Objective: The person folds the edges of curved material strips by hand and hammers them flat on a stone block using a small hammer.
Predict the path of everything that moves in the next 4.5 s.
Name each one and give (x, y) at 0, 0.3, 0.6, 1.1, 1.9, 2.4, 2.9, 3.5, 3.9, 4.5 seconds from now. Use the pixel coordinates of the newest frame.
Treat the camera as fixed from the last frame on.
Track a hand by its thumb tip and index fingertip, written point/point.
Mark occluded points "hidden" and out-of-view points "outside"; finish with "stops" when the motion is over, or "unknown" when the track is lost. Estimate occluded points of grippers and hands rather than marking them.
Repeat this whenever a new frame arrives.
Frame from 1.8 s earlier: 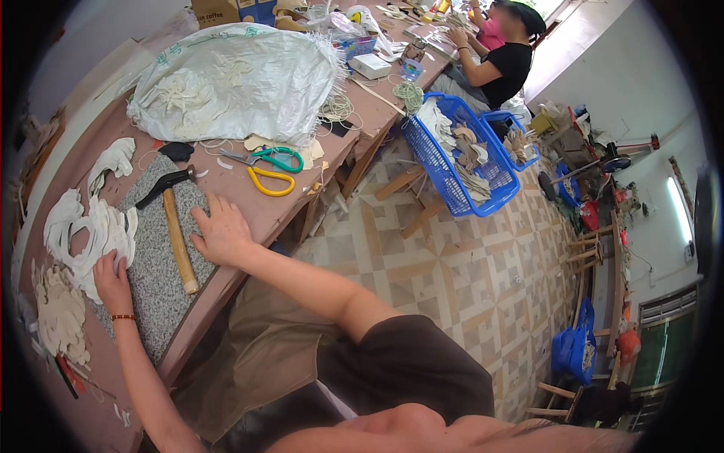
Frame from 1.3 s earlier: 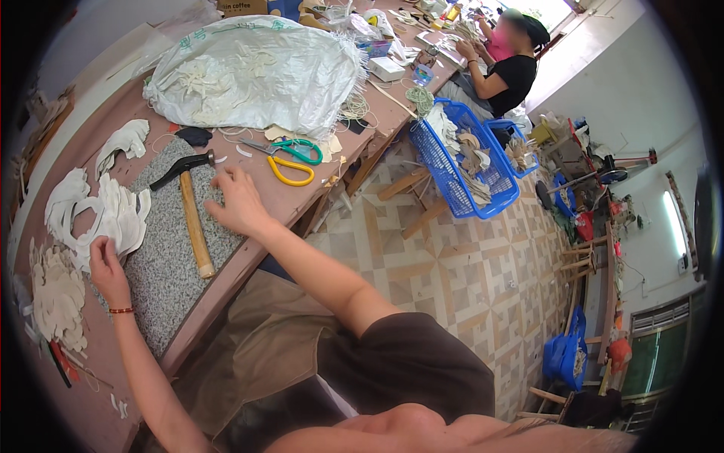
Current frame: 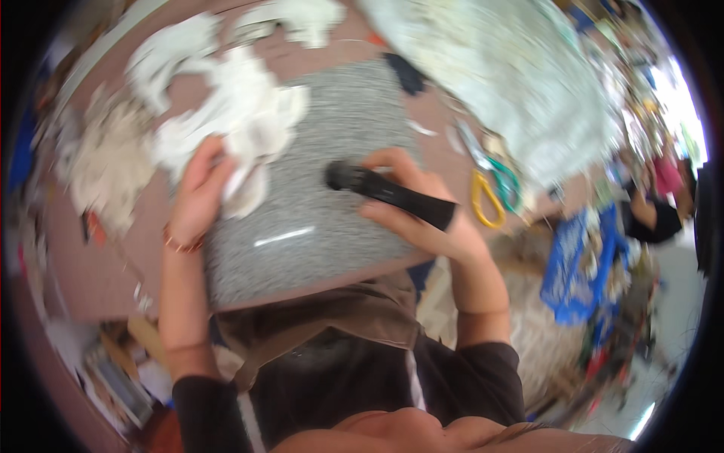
black-headed hammer with a broad flat peen and wooden handle: (398, 195) (333, 198) (310, 180) (378, 187) (365, 220) (356, 237) (343, 265) (311, 286) (359, 232) (358, 236)
curved white material strip: (240, 159) (246, 148) (232, 157) (277, 268) (278, 270) (279, 266) (291, 264) (270, 274) (307, 242) (307, 251)
left hand: (229, 162)/(235, 150) (240, 143)/(238, 136) (225, 147)/(223, 134) (304, 261)/(306, 232) (305, 263)/(308, 236) (298, 262)/(300, 251) (287, 276)/(290, 262) (257, 291)/(259, 279) (299, 262)/(297, 244) (294, 281)/(296, 264)
right hand: (364, 212)/(368, 166) (297, 212)/(291, 181) (279, 189)/(267, 161) (342, 209)/(351, 178) (329, 233)/(336, 210) (330, 248)/(336, 233) (320, 274)/(322, 255) (296, 289)/(290, 268) (331, 247)/(337, 228) (323, 247)/(330, 229)

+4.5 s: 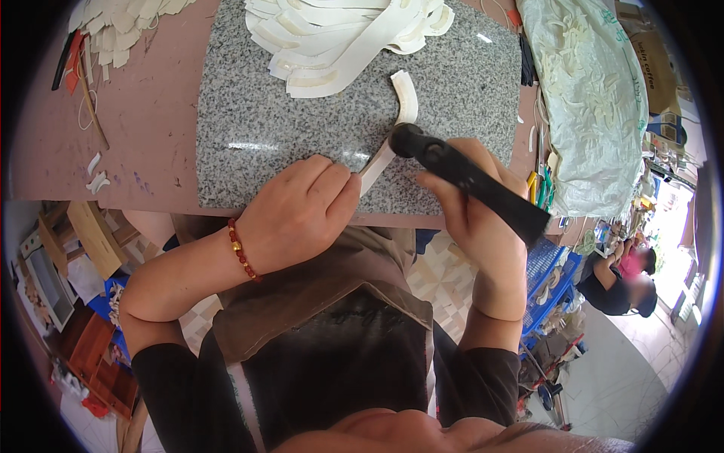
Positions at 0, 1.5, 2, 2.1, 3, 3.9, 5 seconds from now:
black-headed hammer with a broad flat peen and wooden handle: (471, 181) (408, 225) (412, 219) (384, 235) (489, 199) (469, 205) (479, 225)
curved white material strip: (372, 170) (362, 180) (370, 174) (359, 180) (278, 105) (278, 109) (355, 168)
left hand: (336, 200)/(352, 180) (296, 200)/(307, 189) (295, 203)/(295, 196) (296, 204)/(294, 197) (202, 99)/(211, 92) (200, 120)/(209, 111) (390, 165)/(400, 155)
right hand: (417, 175)/(437, 158) (367, 230)/(381, 206) (363, 234)/(366, 197) (360, 236)/(359, 199) (479, 187)/(489, 183) (466, 206)/(480, 186) (438, 230)/(455, 200)

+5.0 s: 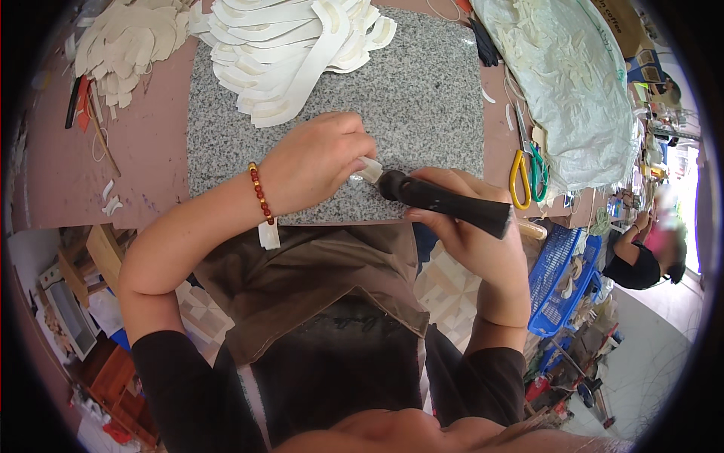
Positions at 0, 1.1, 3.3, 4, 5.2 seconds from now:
black-headed hammer with a broad flat peen and wooden handle: (450, 204) (450, 196) (407, 180) (400, 171) (408, 158)
curved white material strip: (328, 172) (322, 183) (304, 187) (329, 168) (321, 182)
left hand: (361, 165)/(367, 154) (342, 178)/(356, 168) (314, 196)/(321, 170) (316, 203)/(327, 175) (299, 204)/(303, 186)
right hand: (408, 215)/(421, 183) (402, 196)/(422, 174) (361, 187)/(380, 167) (357, 182)/(372, 159) (358, 183)/(374, 164)

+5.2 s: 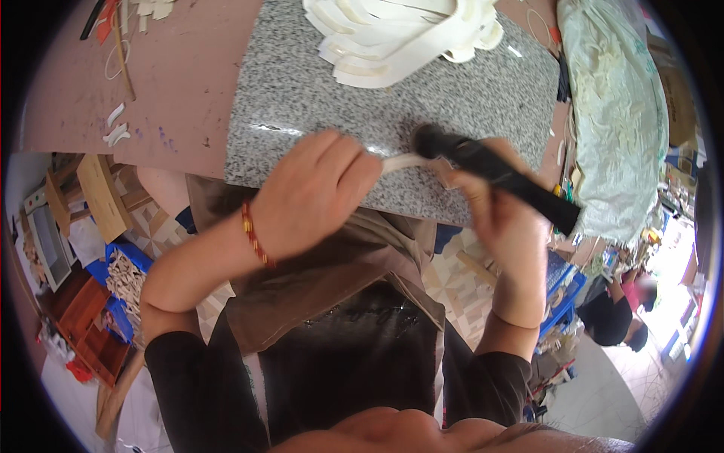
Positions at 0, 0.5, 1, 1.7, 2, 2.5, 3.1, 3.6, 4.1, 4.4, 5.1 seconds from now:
black-headed hammer with a broad flat peen and wooden handle: (497, 174) (526, 180) (490, 178) (483, 164) (458, 178) (459, 172) (465, 166) (464, 172) (435, 193) (442, 211) (566, 153)
curved white material strip: (390, 164) (418, 154) (387, 152) (387, 152) (375, 159) (375, 159) (380, 158) (377, 159) (370, 168) (378, 165) (462, 178)
left hand: (357, 179)/(370, 162) (380, 160)/(400, 151) (361, 167)/(378, 150) (359, 176)/(372, 156) (351, 180)/(367, 157) (356, 185)/(363, 166) (362, 170)/(367, 150) (358, 182)/(364, 166) (355, 185)/(360, 173) (360, 183)/(365, 169) (459, 147)/(454, 139)
right hand: (440, 181)/(460, 167) (455, 175)/(477, 166) (430, 175)/(449, 157) (413, 172)/(440, 153) (406, 179)/(429, 160) (404, 179)/(426, 155) (413, 173)/(436, 159) (421, 174)/(438, 159) (417, 199)/(425, 167) (408, 178)/(427, 162) (536, 124)/(535, 122)

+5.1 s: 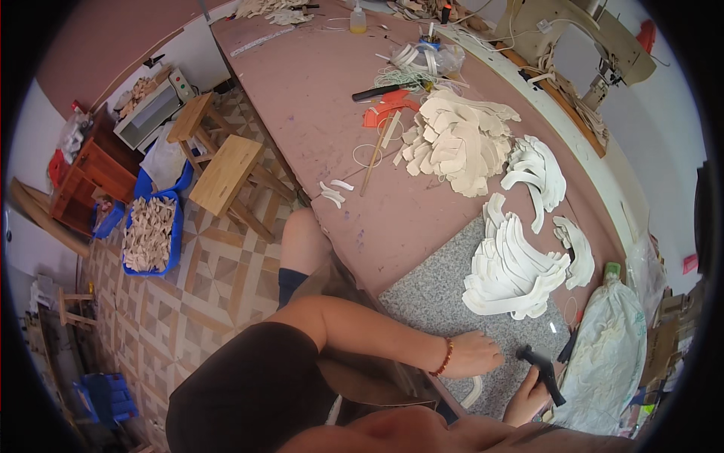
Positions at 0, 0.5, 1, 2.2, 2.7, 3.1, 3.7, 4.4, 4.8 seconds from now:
black-headed hammer with a broad flat peen and wooden handle: (545, 375) (535, 383) (522, 386) (540, 373) stops
curved white material strip: (476, 383) (478, 384) (417, 346) (385, 214) stops
left hand: (486, 364)/(486, 359) (463, 375)/(461, 369) (446, 342)/(449, 338) (330, 153)/(332, 151) (331, 153)/(335, 154) (329, 153)/(333, 153) (326, 153)/(329, 154) (294, 90)/(295, 87) (275, 79)/(267, 75)
right hand: (536, 367)/(536, 368) (529, 377)/(536, 376) (520, 383)/(533, 379) (545, 372)/(558, 362) (477, 342)/(482, 325) (456, 337)/(459, 313) (427, 163)/(457, 131) (384, 133)/(384, 126) outside/(281, 7)

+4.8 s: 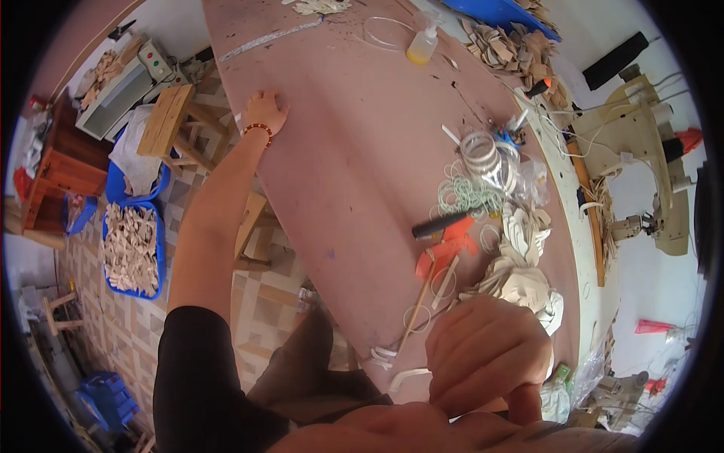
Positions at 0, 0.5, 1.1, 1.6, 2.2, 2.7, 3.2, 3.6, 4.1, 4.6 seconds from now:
hammer with a slim curved black head and wooden handle: hidden outside outside outside outside (419, 41) outside outside outside outside
left hand: (285, 106)/(274, 94) (284, 81)/(263, 68) (287, 88)/(267, 77) (287, 90)/(267, 77) (281, 87)/(262, 72) (269, 89)/(254, 73) (263, 67)/(258, 58) (407, 343)/(411, 340) (483, 413)/(488, 409) (481, 420)/(495, 414)
right hand: (541, 421)/(444, 399) (311, 34)/(317, 40) outside outside (360, 12)/(359, 29) (362, 112)/(366, 109) (406, 432)/(399, 440) (439, 437)/(424, 441) (464, 438)/(456, 437) (476, 438)/(468, 433)

